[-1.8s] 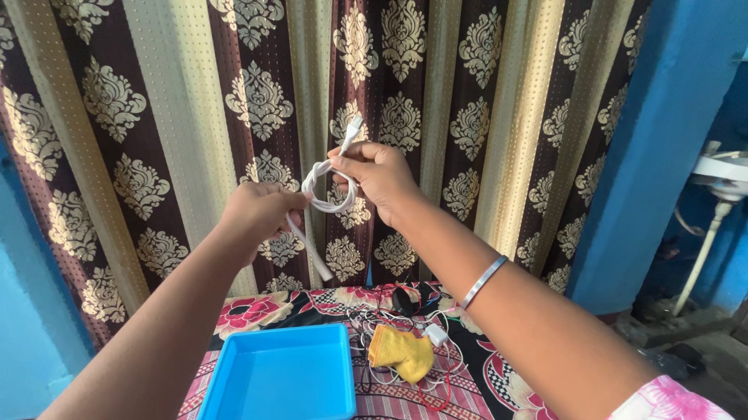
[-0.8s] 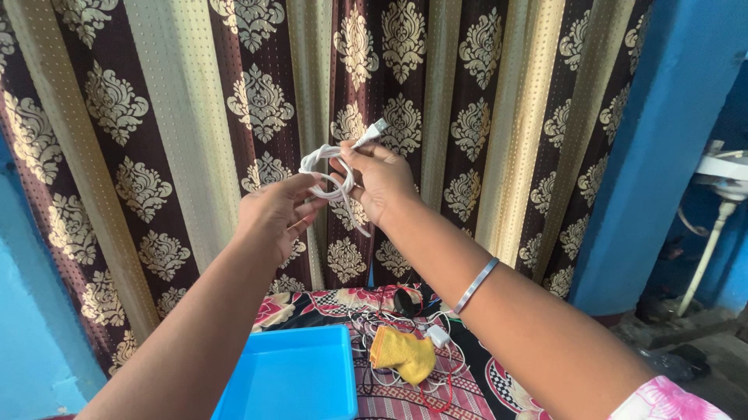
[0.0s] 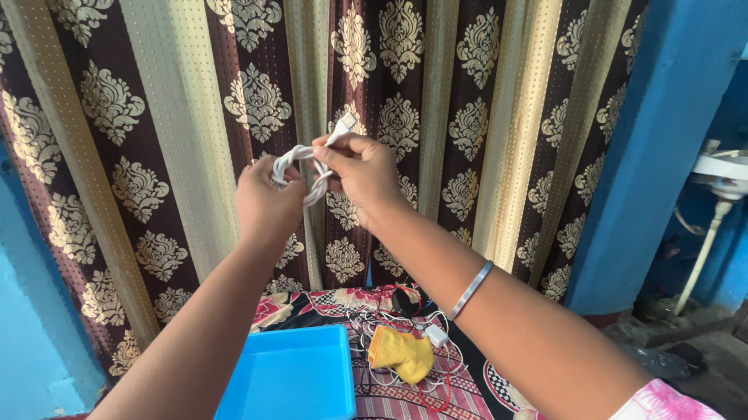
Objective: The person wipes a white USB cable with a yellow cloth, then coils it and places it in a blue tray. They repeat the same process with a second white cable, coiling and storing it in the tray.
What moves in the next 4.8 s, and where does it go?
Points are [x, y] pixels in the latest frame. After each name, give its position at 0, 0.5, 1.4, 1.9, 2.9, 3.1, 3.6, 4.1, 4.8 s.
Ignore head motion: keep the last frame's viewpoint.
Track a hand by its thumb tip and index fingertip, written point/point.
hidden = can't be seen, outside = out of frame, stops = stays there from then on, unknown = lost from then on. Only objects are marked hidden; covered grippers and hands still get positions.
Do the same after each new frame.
white USB cable: [302, 173] [318, 176] [274, 163] [278, 165] [305, 202] [310, 200] [320, 209] [329, 209] [327, 208]
left hand: [296, 185]/[289, 182] [321, 182]/[314, 188] [271, 162]/[277, 169] [273, 156]/[280, 165] [310, 190]/[305, 188] [312, 180]/[311, 185] [315, 182]/[332, 188] [312, 187]/[332, 190] [321, 201]/[327, 186]
right hand: [319, 150]/[316, 146] [333, 146]/[330, 142] [320, 196]/[310, 174] [318, 197]/[314, 188] [323, 171]/[314, 166] [324, 162]/[312, 157] [314, 166]/[312, 172] [324, 192]/[324, 180] [316, 178]/[325, 182]

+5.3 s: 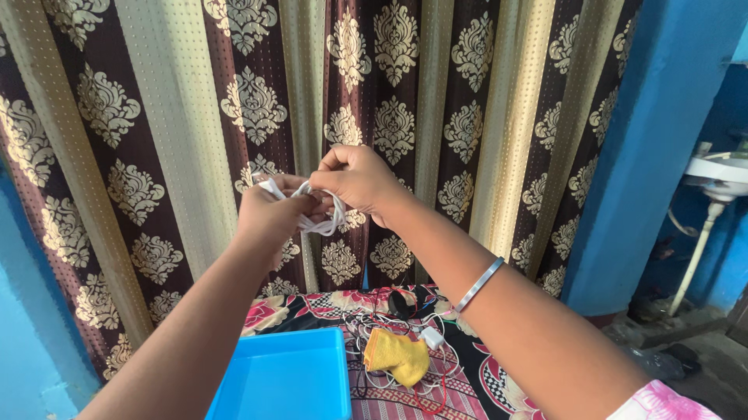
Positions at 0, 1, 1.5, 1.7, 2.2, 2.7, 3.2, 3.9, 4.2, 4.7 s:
white USB cable: [318, 210] [323, 200] [336, 206] [335, 203] [333, 194] [305, 188] [309, 202] [345, 192] [344, 197] [329, 200]
left hand: [316, 194]/[314, 188] [301, 181]/[308, 178] [314, 184]/[325, 189] [311, 179]/[326, 188] [316, 183]/[322, 182] [290, 166]/[288, 164] [279, 187]/[263, 176] [296, 196]/[314, 214] [321, 203]/[315, 221] [325, 211]/[310, 240]
right hand: [313, 181]/[318, 179] [323, 164]/[319, 166] [331, 181]/[329, 175] [331, 182]/[331, 173] [332, 157]/[331, 162] [318, 176]/[311, 164] [324, 198]/[317, 173] [337, 172]/[336, 163] [336, 179]/[335, 170] [322, 184]/[325, 177]

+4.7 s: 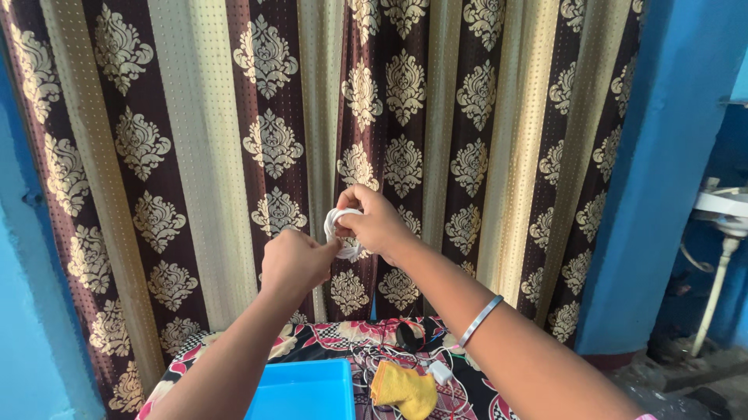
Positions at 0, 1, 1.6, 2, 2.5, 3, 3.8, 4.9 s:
white USB cable: [342, 232] [318, 239] [324, 248] [327, 259] [329, 267] [301, 317] [275, 391] [269, 389]
left hand: [339, 242]/[324, 269] [298, 228]/[313, 232] [304, 240]/[312, 229] [305, 246]/[322, 244] [335, 275]/[320, 256] [305, 325]/[287, 305] [271, 402]/[268, 400] outside/[253, 401]
right hand: [337, 217]/[340, 210] [338, 243]/[342, 235] [340, 218]/[340, 231] [331, 237]/[343, 245] [345, 247]/[339, 250] [328, 318]/[333, 312] [297, 416]/[307, 393] [296, 417]/[300, 392]

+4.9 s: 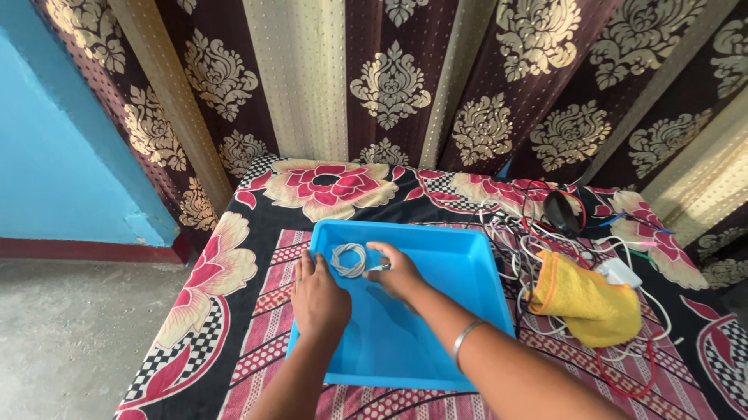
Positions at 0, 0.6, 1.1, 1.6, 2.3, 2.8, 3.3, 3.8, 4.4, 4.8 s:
yellow cloth: [584, 301] [584, 301] [584, 301] [584, 301] [584, 301] [584, 301] [584, 301] [584, 301] [584, 301] [564, 301]
white USB cable: hidden hidden hidden [503, 277] [525, 259] [526, 219] [551, 188] [503, 180] [516, 243] [508, 252]
left hand: [331, 286]/[316, 252] [419, 328]/[391, 284] [430, 332]/[381, 271] [426, 326]/[392, 278] [427, 324]/[392, 278] [495, 244]/[480, 231] [563, 194]/[550, 189] [484, 154]/[493, 159] [508, 196]/[501, 183] [495, 204]/[490, 194]
right hand: [366, 276]/[370, 247] [464, 288]/[461, 271] [468, 289]/[471, 266] [520, 271]/[518, 249] [521, 245]/[522, 244] [543, 181]/[535, 178] [574, 118]/[566, 126] [519, 216]/[513, 209] [515, 180]/[509, 175] [555, 299]/[550, 260]

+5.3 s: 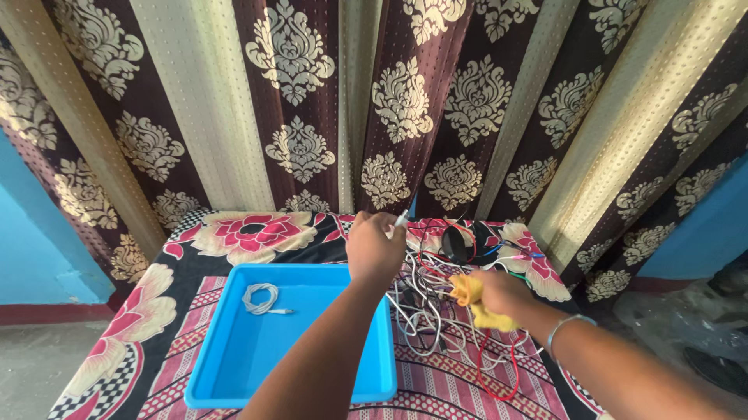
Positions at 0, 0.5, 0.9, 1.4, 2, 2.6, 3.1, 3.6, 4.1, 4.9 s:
yellow cloth: [480, 303] [467, 216] [400, 168] [494, 122] hidden hidden hidden hidden hidden outside
white USB cable: [414, 280] [405, 280] [406, 274] [405, 224] [438, 236] [444, 237] [419, 241] [443, 236] [449, 236] [420, 189]
left hand: [401, 226]/[396, 222] [388, 204]/[373, 201] [383, 184]/[377, 178] [407, 58]/[404, 93] [486, 17]/[462, 34] outside/[476, 35] [419, 43]/[409, 20] [482, 78]/[483, 51] [457, 70]/[442, 53] [437, 61]/[425, 74]
right hand: [476, 280]/[471, 278] [474, 207]/[467, 204] [408, 164]/[388, 145] [414, 90]/[416, 54] [522, 32]/[487, 13] [502, 28]/[493, 15] [484, 10]/outside [521, 26]/[510, 12] [503, 2]/[505, 11] [538, 64]/[525, 32]

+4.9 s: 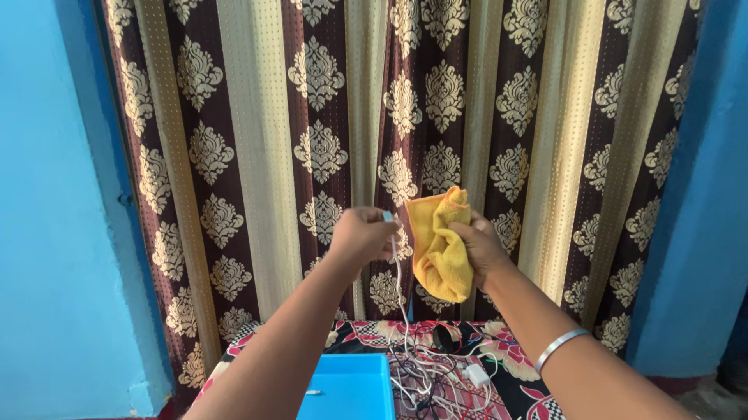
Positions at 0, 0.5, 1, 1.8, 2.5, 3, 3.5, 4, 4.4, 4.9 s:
yellow cloth: [441, 245] [431, 231] [427, 244] [419, 235] [424, 241] [415, 250] [408, 247] [407, 246] [411, 261] [413, 244]
white USB cable: [399, 280] [390, 307] [397, 312] [389, 341] [407, 286] [430, 299] [446, 306] [451, 313] [430, 307] [411, 291]
left hand: [397, 223]/[395, 228] [428, 236]/[420, 252] [423, 225]/[424, 216] [387, 244]/[375, 225] [421, 214]/[422, 223] [412, 217]/[411, 223] [387, 238]/[393, 234] [394, 242]/[392, 248] [393, 222]/[394, 220] [383, 216]/[384, 215]
right hand: [447, 220]/[443, 206] [455, 211]/[434, 207] [449, 215]/[409, 229] [446, 228]/[436, 220] [453, 215]/[426, 218] [414, 233]/[410, 218] [411, 244]/[416, 231] [413, 245]/[414, 232] [412, 247]/[412, 235] [417, 233]/[408, 227]

